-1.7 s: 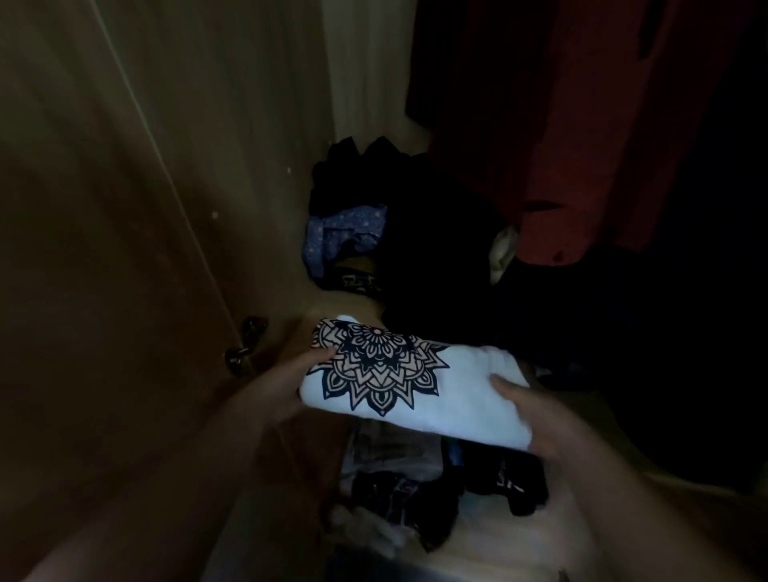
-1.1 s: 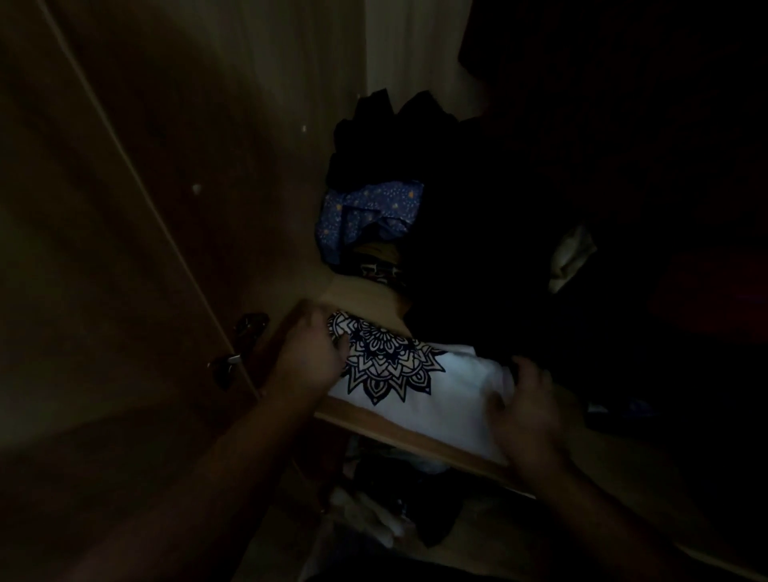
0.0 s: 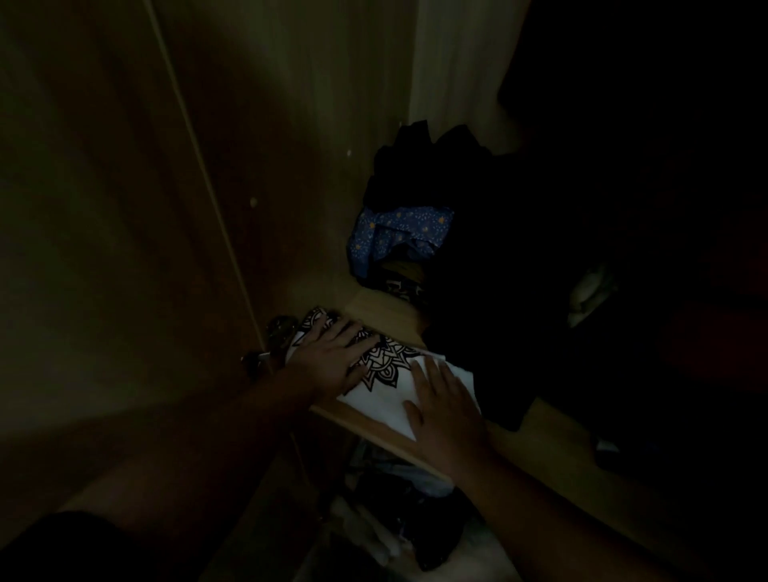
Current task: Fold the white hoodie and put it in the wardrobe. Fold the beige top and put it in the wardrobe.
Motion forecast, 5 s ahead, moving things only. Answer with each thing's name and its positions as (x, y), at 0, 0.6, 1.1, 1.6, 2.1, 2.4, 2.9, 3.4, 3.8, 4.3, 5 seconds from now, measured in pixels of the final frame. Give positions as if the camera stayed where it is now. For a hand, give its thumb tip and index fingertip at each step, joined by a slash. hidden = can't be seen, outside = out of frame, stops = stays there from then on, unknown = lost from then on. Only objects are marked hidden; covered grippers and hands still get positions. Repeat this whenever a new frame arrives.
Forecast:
left hand: (368, 363)/(374, 332) outside/(453, 526) unknown
right hand: (410, 405)/(417, 368) outside unknown

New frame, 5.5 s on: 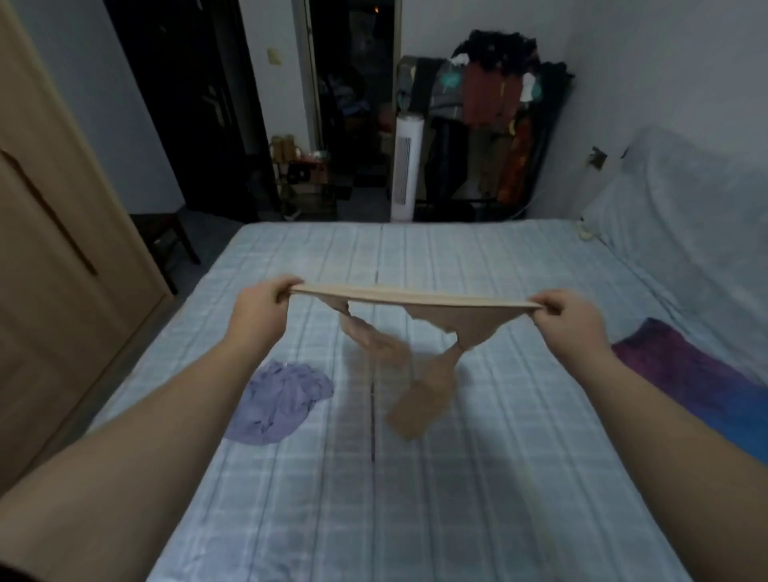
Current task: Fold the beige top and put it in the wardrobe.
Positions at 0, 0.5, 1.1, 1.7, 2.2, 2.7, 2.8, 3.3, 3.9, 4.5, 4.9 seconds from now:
beige long-sleeved top: (438, 322) (392, 510) (397, 522) (406, 492) (397, 463) (415, 475) (419, 478) (408, 475) (430, 468) (432, 466) (441, 462)
left hand: (285, 293)/(298, 281) outside outside (362, 449)/(372, 427) (370, 400)/(370, 392) (415, 427)/(420, 411) (427, 428)/(431, 411) (499, 454)/(494, 440) (515, 456)/(504, 436) (529, 468)/(510, 435) (535, 472)/(515, 434)
right hand: (533, 313)/(526, 309) outside outside (458, 443)/(449, 437) (436, 400)/(435, 393) (462, 388)/(465, 395) (486, 386)/(486, 394) (565, 483)/(566, 474) (574, 448)/(586, 460) (629, 494)/(637, 499) (660, 508)/(669, 515)

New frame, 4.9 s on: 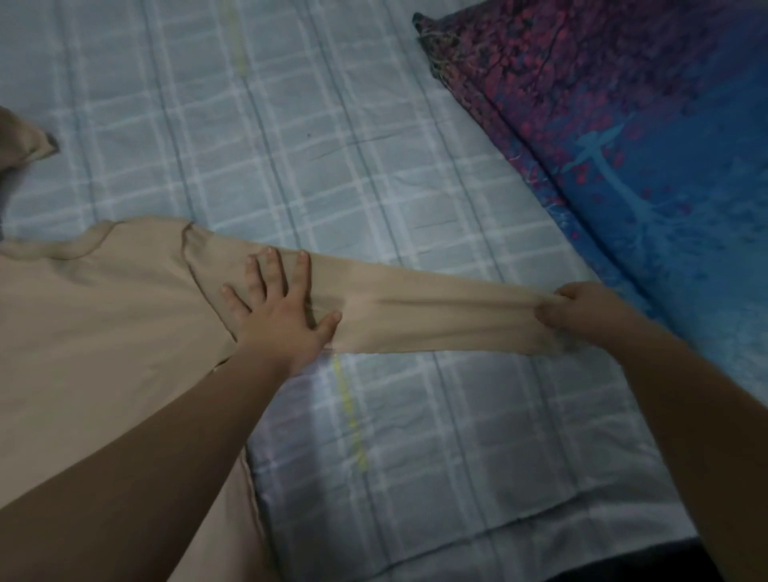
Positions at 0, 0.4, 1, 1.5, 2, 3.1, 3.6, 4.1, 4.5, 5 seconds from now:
beige long-sleeved top: (90, 384) (52, 411) outside outside outside outside outside outside outside outside
left hand: (338, 310)/(299, 251) (330, 313)/(295, 250) outside outside outside outside outside outside outside outside
right hand: (538, 313)/(551, 318) (528, 312)/(527, 300) outside outside outside outside outside outside outside outside

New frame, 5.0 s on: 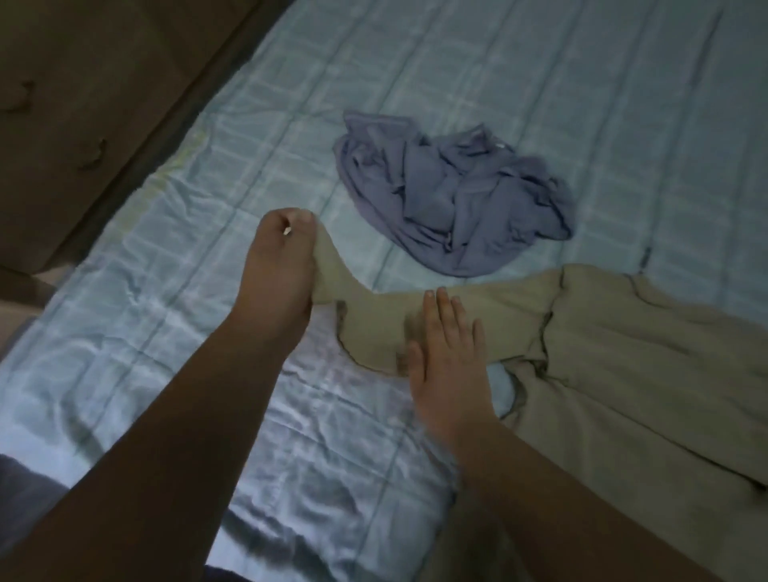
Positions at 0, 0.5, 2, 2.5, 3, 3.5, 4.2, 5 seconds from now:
beige long-sleeved top: (624, 432) (657, 460) (618, 479) (677, 556) outside outside (658, 438) (658, 438)
left hand: (302, 213)/(314, 221) outside outside/(438, 537) outside outside (664, 426)/(707, 459) (622, 387)/(625, 351) (583, 428)/(583, 385)
right hand: (418, 341)/(432, 300) (710, 468)/(766, 430) outside outside outside outside outside (751, 511)/outside

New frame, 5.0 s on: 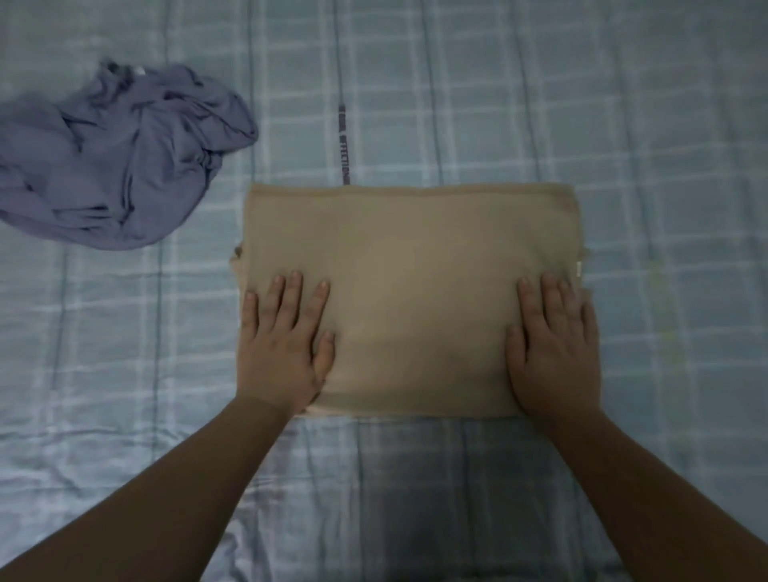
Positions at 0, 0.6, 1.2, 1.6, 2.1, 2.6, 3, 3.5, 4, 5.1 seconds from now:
beige long-sleeved top: (414, 300) (459, 319) (455, 321) (308, 279) (303, 300) (317, 293) (316, 299) (319, 359) (319, 359) (329, 294)
left hand: (327, 331)/(319, 286) (557, 237)/(583, 224) (556, 231)/(575, 227) (299, 183)/(326, 176) (208, 262)/(239, 230) (296, 343)/(295, 296) (256, 370)/(231, 350) (253, 439)/(266, 428) (239, 428)/(280, 386) (266, 329)/(254, 294)
right hand: (516, 324)/(529, 281) (560, 368)/(577, 360) (562, 385)/(584, 388) (326, 392)/(325, 358) (233, 430)/(215, 383) (346, 365)/(357, 317) (366, 364)/(403, 359) (377, 429)/(384, 412) (422, 423)/(373, 388) (398, 292)/(402, 322)

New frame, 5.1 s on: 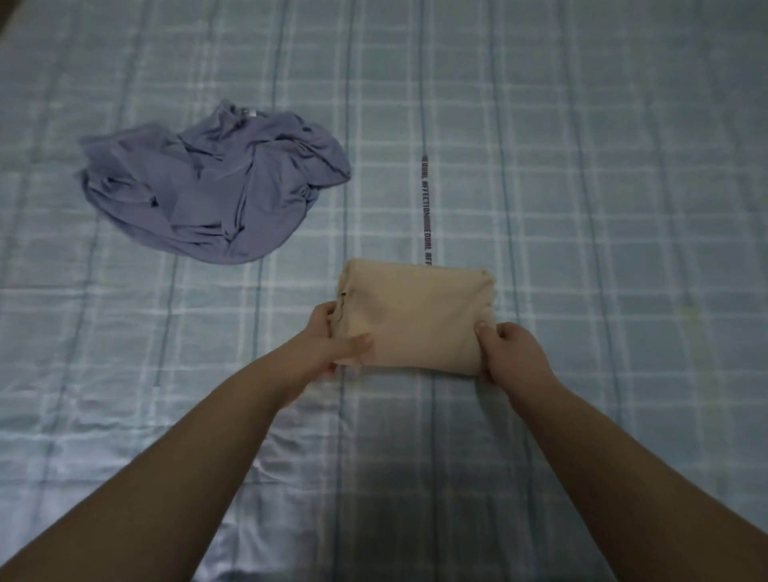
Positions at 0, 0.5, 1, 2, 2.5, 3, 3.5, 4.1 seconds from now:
beige long-sleeved top: (415, 317) (418, 314) (418, 312) (420, 317) (191, 303) hidden hidden hidden
left hand: (378, 343)/(352, 312) (392, 310)/(385, 282) (413, 320)/(407, 279) (371, 297)/(362, 315) unknown
right hand: (478, 319)/(478, 346) (484, 313)/(486, 332) (442, 320)/(444, 278) (473, 315)/(467, 324) (554, 177)/(461, 166) unknown

